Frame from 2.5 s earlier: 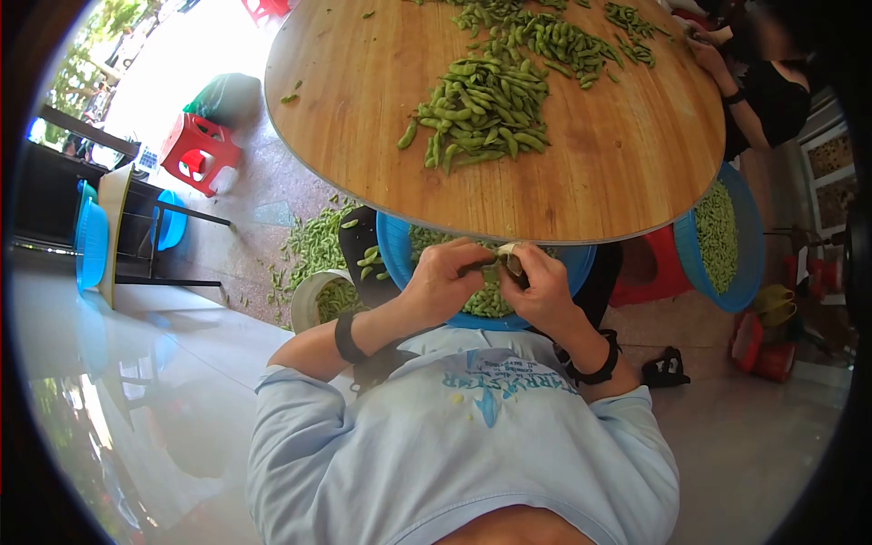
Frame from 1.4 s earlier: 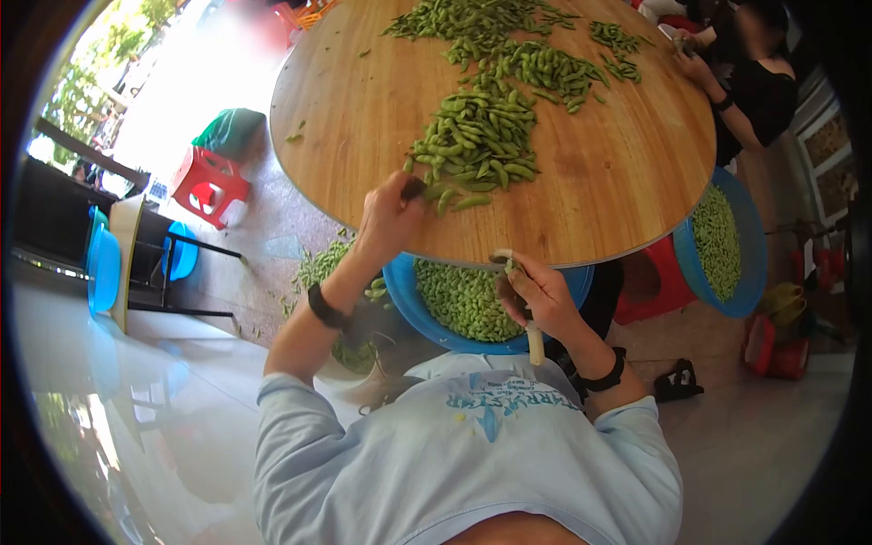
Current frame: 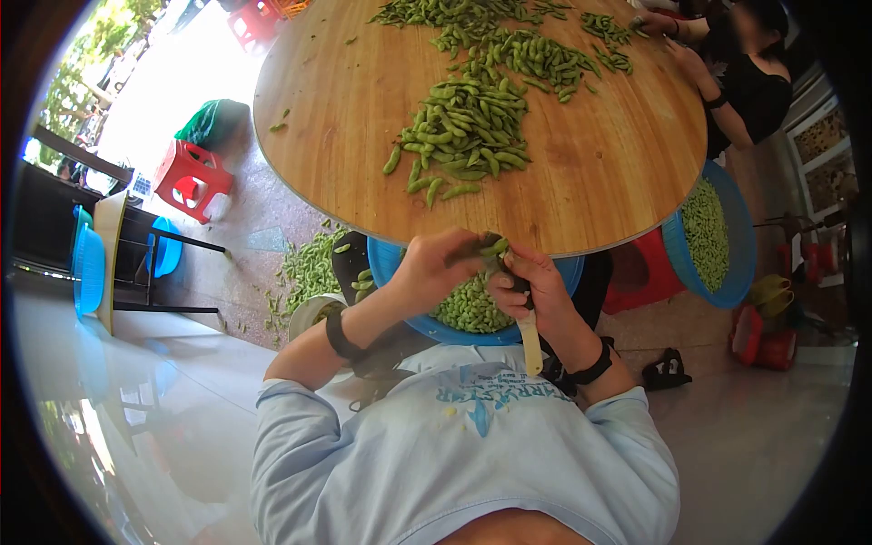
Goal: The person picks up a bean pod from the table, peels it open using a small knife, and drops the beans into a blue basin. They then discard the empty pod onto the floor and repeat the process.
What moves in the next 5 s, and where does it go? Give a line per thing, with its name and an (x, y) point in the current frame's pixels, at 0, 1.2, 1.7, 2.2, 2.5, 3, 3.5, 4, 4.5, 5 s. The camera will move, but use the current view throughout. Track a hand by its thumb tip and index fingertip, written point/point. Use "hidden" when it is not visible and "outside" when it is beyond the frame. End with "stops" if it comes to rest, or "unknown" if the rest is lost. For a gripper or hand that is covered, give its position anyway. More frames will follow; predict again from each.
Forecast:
small knife with cream handle: (527, 323) (497, 269) (512, 264) (521, 308) (524, 312) (522, 308) (514, 310) (521, 317) (517, 317) (513, 262)
green bean pod: (495, 248) (471, 282) hidden hidden hidden hidden hidden hidden hidden hidden
green bean pod: (433, 192) (433, 192) (432, 188) (492, 235) (493, 237) (490, 235) (484, 236) (486, 241) (484, 238) (486, 248)
left hand: (480, 261)/(478, 251) (453, 305)/(458, 292) (437, 205)/(427, 192) (472, 246)/(475, 239) (473, 247)/(473, 237) (471, 240)/(464, 222) (464, 242)/(455, 224) (466, 238)/(468, 219) (466, 251)/(465, 242) (474, 270)/(479, 253)
right hand: (513, 253)/(494, 247) (496, 275)/(496, 253) (500, 273)/(498, 254) (510, 252)/(486, 232) (512, 256)/(487, 235) (515, 250)/(489, 232) (507, 256)/(486, 228) (516, 248)/(486, 239) (510, 250)/(491, 240) (489, 264)/(502, 227)

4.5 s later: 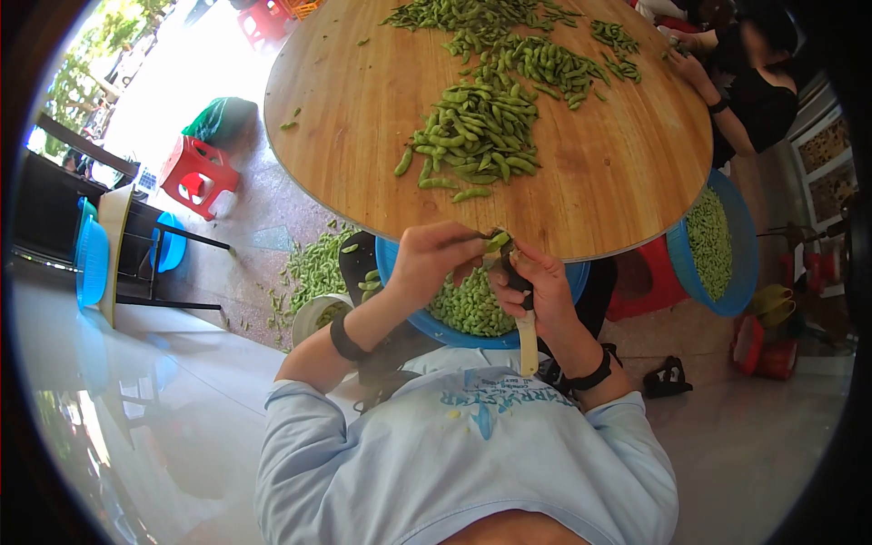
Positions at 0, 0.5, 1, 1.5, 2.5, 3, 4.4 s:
small knife with cream handle: (526, 320) (523, 265) (518, 286) (530, 296) (525, 318) (530, 320) (524, 277)
green bean pod: (437, 184) (437, 184) (437, 184) (432, 181) (501, 240) (497, 247) (493, 268)
left hand: (477, 254)/(475, 245) (485, 272)/(490, 256) (395, 297)/(395, 288) (428, 199)/(430, 173) (485, 249)/(492, 246) (488, 253)/(490, 244) (476, 278)/(483, 278)
right hand: (520, 254)/(502, 244) (499, 267)/(513, 231) (510, 289)/(508, 268) (516, 282)/(503, 258) (518, 263)/(495, 249) (521, 254)/(503, 247) (512, 277)/(516, 257)

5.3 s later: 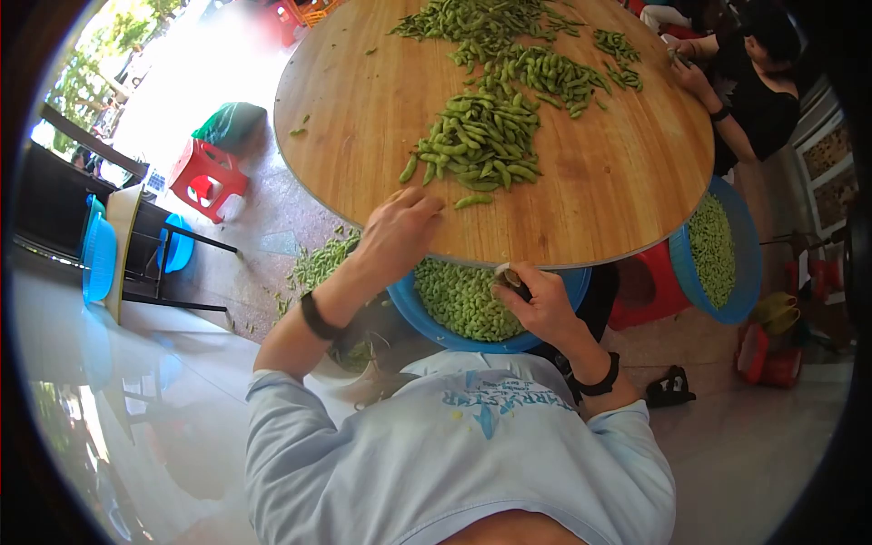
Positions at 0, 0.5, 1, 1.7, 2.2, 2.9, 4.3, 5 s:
small knife with cream handle: (518, 286) (532, 315) (529, 318) (530, 325) (530, 293) (510, 296) (519, 317) (527, 314)
green bean pod: (473, 202) (508, 244) (509, 251) (500, 256) (506, 251) (499, 289) hidden hidden
green bean pod: (409, 169) (409, 169) (409, 169) (409, 169) (409, 169) (409, 169) (480, 231) (501, 246)
left hand: (436, 223)/(438, 209) (492, 253)/(498, 252) (492, 261)/(500, 257) (488, 264)/(490, 248) (491, 271)/(495, 266) (490, 296)/(495, 293) (463, 240)/(466, 233) (486, 252)/(489, 241)
right hand: (498, 293)/(505, 279) (529, 261)/(506, 243) (524, 274)/(500, 255) (523, 261)/(502, 254) (507, 270)/(501, 250) (507, 296)/(506, 281) (508, 267)/(487, 245) (515, 263)/(496, 246)

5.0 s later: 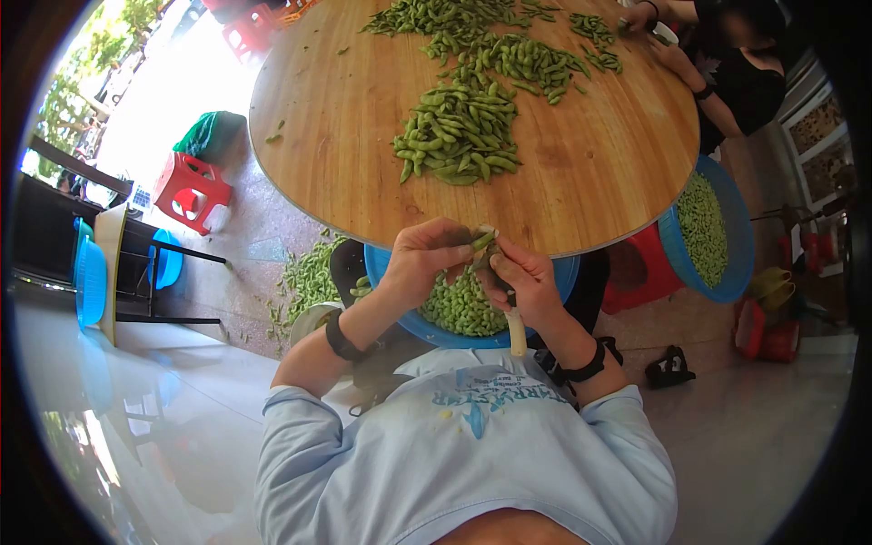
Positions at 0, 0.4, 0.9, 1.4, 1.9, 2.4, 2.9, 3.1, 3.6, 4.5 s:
small knife with cream handle: (514, 309) (532, 321) (532, 344) (547, 329) (557, 332) (562, 317) (550, 306) (551, 303) (537, 306) (451, 294)
green bean pod: (482, 241) (492, 261) (484, 289) (501, 275) (508, 280) (528, 255) (511, 228) (479, 218) (356, 153) hidden
left hand: (467, 248)/(470, 237) (477, 273)/(480, 264) (483, 302)/(482, 287) (490, 253)/(499, 271) (491, 289)/(510, 278) (480, 288)/(491, 271) (502, 297)/(507, 247) (481, 297)/(482, 237) (313, 188)/(311, 179) (415, 228)/(415, 216)
right hand: (497, 258)/(477, 241) (512, 272)/(488, 267) (509, 295)/(489, 300) (526, 281)/(502, 269) (526, 297)/(511, 269) (551, 258)/(531, 245) (546, 247)/(532, 239) (547, 247)/(536, 231) (529, 251)/(516, 238) (442, 243)/(434, 217)

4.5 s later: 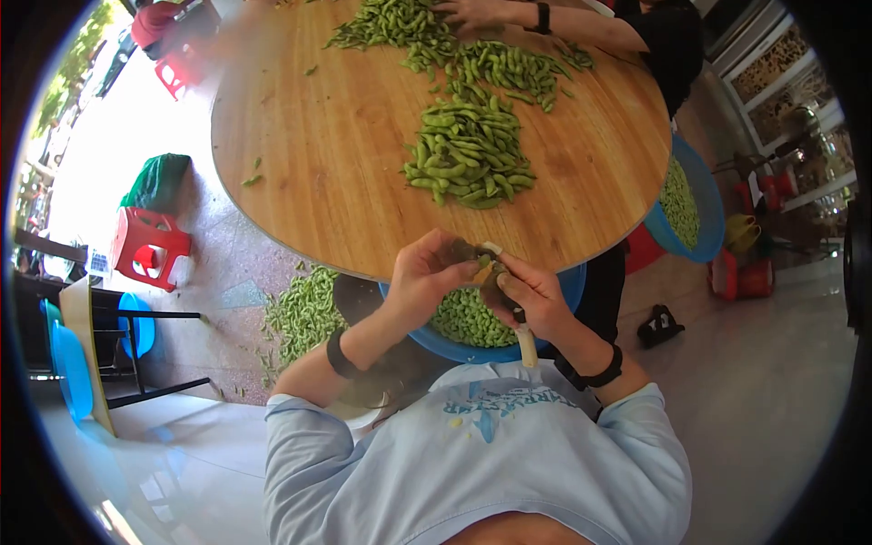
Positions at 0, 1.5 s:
small knife with cream handle: (522, 323) (586, 336)
green bean pod: (482, 266) (552, 282)
left hand: (473, 266)/(469, 254) (539, 293)/(538, 285)
right hand: (504, 277)/(484, 250) (568, 288)/(553, 291)

